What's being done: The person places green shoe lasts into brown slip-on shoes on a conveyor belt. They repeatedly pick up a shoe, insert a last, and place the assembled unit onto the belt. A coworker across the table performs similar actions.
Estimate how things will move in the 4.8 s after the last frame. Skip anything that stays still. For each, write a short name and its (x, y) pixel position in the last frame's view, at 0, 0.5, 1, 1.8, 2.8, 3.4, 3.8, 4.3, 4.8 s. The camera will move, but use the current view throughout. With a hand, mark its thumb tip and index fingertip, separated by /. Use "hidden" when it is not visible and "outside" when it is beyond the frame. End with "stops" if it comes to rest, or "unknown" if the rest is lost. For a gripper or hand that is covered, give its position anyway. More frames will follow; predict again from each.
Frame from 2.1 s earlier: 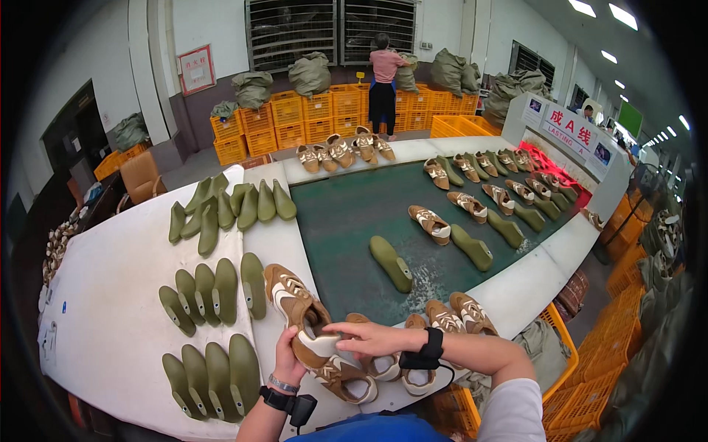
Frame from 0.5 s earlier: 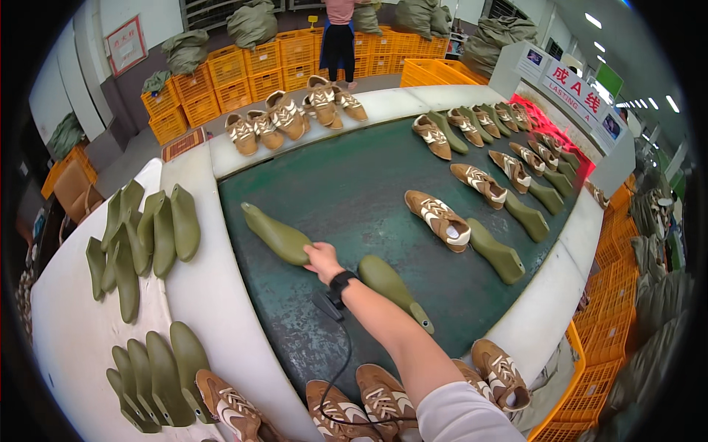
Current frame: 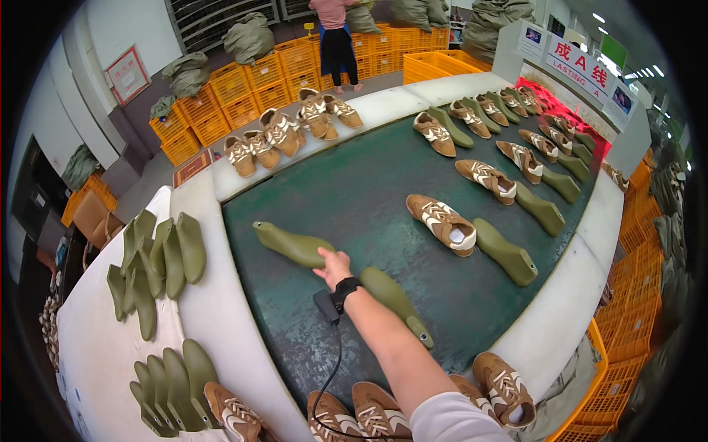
brown sneaker with white stripes: (236, 415) (219, 401) (227, 407) (262, 418) (252, 420) (245, 419) (254, 419) (283, 437) (505, 402)
green shoe last: (294, 245) (417, 168) (430, 159) stops
green shoe last: (191, 248) (191, 248) (191, 248) (191, 248) (274, 232) (339, 199) stops
green shoe last: (395, 303) (395, 303) (395, 303) (395, 303) (395, 303) (395, 303) (430, 288) (454, 312) (454, 312)
left hand: outside/(253, 434) (254, 436)/(249, 426) (261, 433)/(254, 422) (279, 437)/(269, 423) outside/(274, 441) outside/(270, 437) (261, 433)/(258, 422) outside/(291, 435) (374, 441)/(360, 429)
right hand: (321, 246)/(327, 249) (437, 176)/(439, 178) (430, 211)/(428, 204) (346, 297)/(351, 289) (307, 238)/(306, 242) (359, 224)/(362, 215) (446, 300)/(447, 282) (380, 431)/(364, 406) (496, 441)/(504, 428)

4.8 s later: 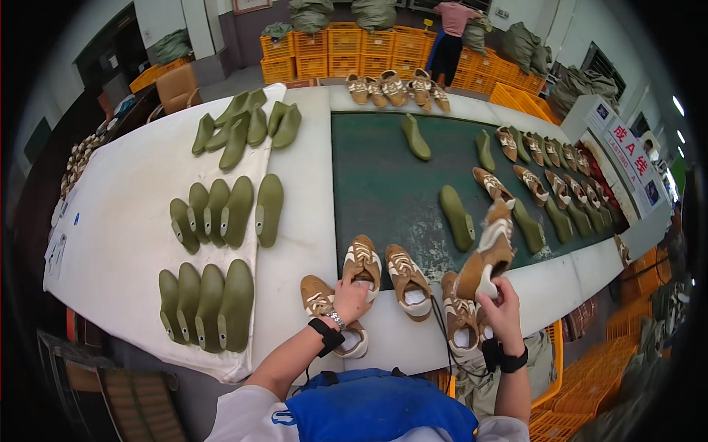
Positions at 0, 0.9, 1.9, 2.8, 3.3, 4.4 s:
brown sneaker with white stripes: (488, 252) (422, 198) (438, 193) stops
green shoe last: (269, 209) (269, 209) (269, 209) (363, 220) (369, 230) (388, 239)
brown sneaker with white stripes: (361, 269) (369, 306) (386, 319) (380, 323) (381, 321) (382, 314)
left hand: (372, 302)/(368, 285) (375, 351)/(374, 337) (368, 327)/(371, 308) (360, 232)/(360, 216) (378, 258)/(371, 232) (271, 183)/(269, 178)
right hand: (475, 295)/(482, 286) (429, 226)/(424, 212) (402, 347)/(404, 329) (395, 349)/(395, 333) (396, 348)/(397, 332) (398, 351)/(405, 336)

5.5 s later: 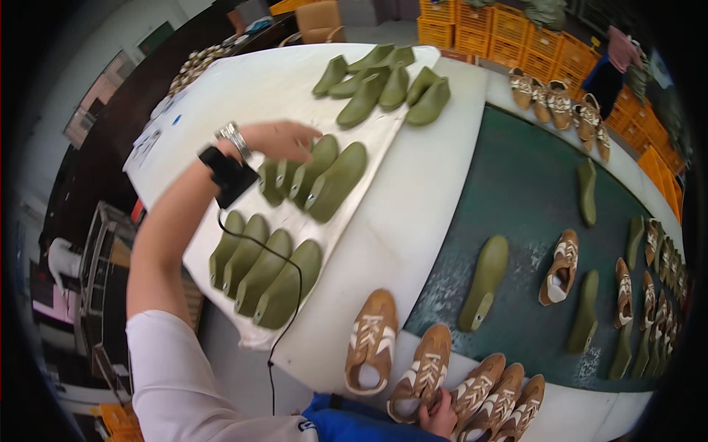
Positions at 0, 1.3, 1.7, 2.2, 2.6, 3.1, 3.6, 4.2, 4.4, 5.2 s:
green shoe last: (429, 102) (429, 102) (437, 102) (509, 160) (530, 172) (541, 190) stops
brown sneaker with white stripes: (421, 372) hidden hidden (418, 337) (415, 339) (415, 352) (408, 353) (416, 353) (417, 357) (412, 364)
left hand: (309, 157)/(321, 134) (404, 114)/(388, 117) (424, 126)/(413, 102) (486, 193)/(492, 163) (514, 213)/(521, 181) (413, 229)/(428, 206) (279, 280)/(262, 256) (271, 277)/(262, 264) (277, 282)/(266, 275) (277, 298)/(271, 292)
right hand: (423, 407)/(440, 390) (406, 417)/(425, 397) (401, 414)/(415, 398) (405, 408)/(419, 391) (401, 408)/(416, 391) (406, 391)/(423, 376) (406, 380)/(421, 364) (419, 381)/(434, 366) (421, 385)/(433, 371) (395, 395)/(406, 388)

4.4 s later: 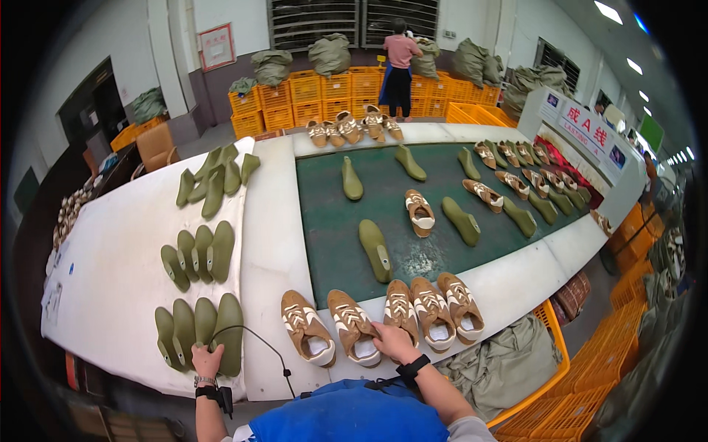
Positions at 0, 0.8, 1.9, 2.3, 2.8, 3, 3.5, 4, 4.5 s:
brown sneaker with white stripes: (354, 327) (351, 331) (334, 328) stops
green shoe last: (205, 328) (210, 334) (211, 341) stops
left hand: (221, 347)/(209, 350) (227, 352)/(220, 353) (157, 373)/(175, 361) (180, 368)/(198, 360) (195, 368)/(213, 362) (195, 368)/(214, 362) (238, 368)/(244, 361) (300, 394)/(288, 384) (283, 383)/(286, 382)
right hand: (374, 341)/(373, 326) (363, 358)/(367, 351) (289, 385)/(273, 381) (285, 384)/(276, 389) (287, 382)/(277, 386) (288, 382)/(279, 384) (287, 383)/(285, 384) (288, 376)/(287, 375) (285, 372)/(288, 375)

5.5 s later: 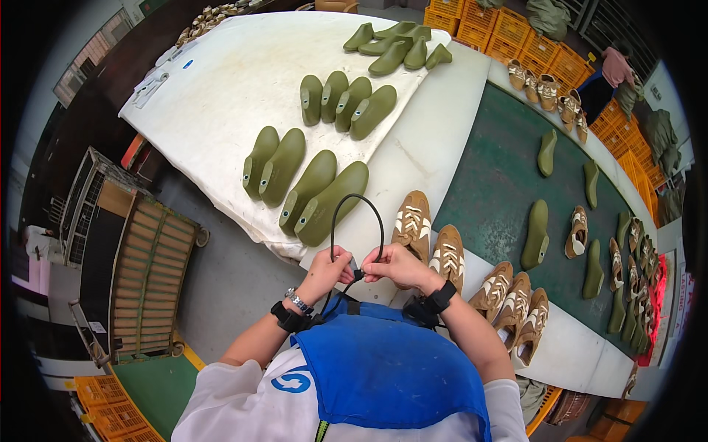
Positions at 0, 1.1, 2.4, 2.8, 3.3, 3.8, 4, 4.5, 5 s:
brown sneaker with white stripes: (446, 260) (446, 260) (446, 260) (454, 272) (455, 275) (447, 276) (450, 275) (535, 228) (545, 201)
green shoe last: (332, 203) (332, 203) (332, 203) (342, 201) (361, 209) (379, 212) (377, 212) (377, 212) (381, 205)
left hand: (349, 253)/(349, 260) (350, 252)/(351, 255) (230, 314)/(221, 303) (320, 216)/(321, 195) (346, 225)/(352, 201) (366, 226)/(371, 205) stops
right hand: (364, 266)/(362, 268) (361, 267)/(362, 266) (421, 269)/(416, 262) (454, 288)/(452, 275) (440, 310)/(443, 299) (423, 324)/(431, 316) (428, 318)/(437, 311) (527, 253)/(535, 247) (539, 230)/(549, 219)

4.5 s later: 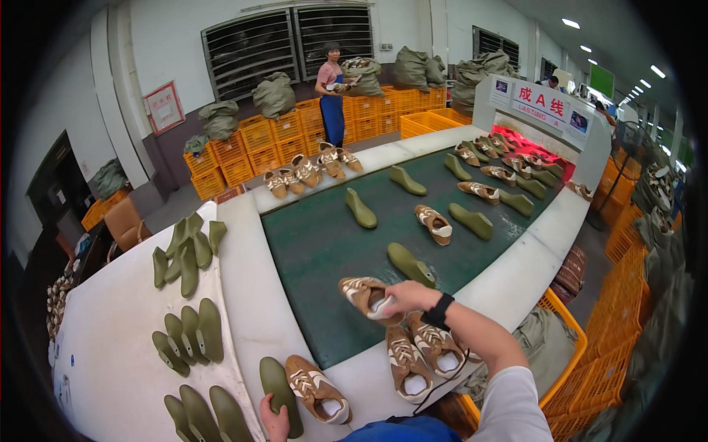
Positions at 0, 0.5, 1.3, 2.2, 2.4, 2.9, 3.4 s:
brown sneaker with white stripes: (370, 299) (368, 256) (378, 250) stops
left hand: (282, 406)/(270, 394) (282, 409)/(270, 398) (287, 407)/(273, 394) (215, 325)/(207, 294) (227, 308)/(230, 280) (247, 304)/(248, 275) (250, 305)/(244, 280)
right hand: (385, 315)/(389, 301) (388, 274)/(386, 258) (414, 390)/(404, 378) (392, 373)/(383, 362) (397, 373)/(393, 365) (368, 335)/(362, 326) (276, 226)/(275, 222)

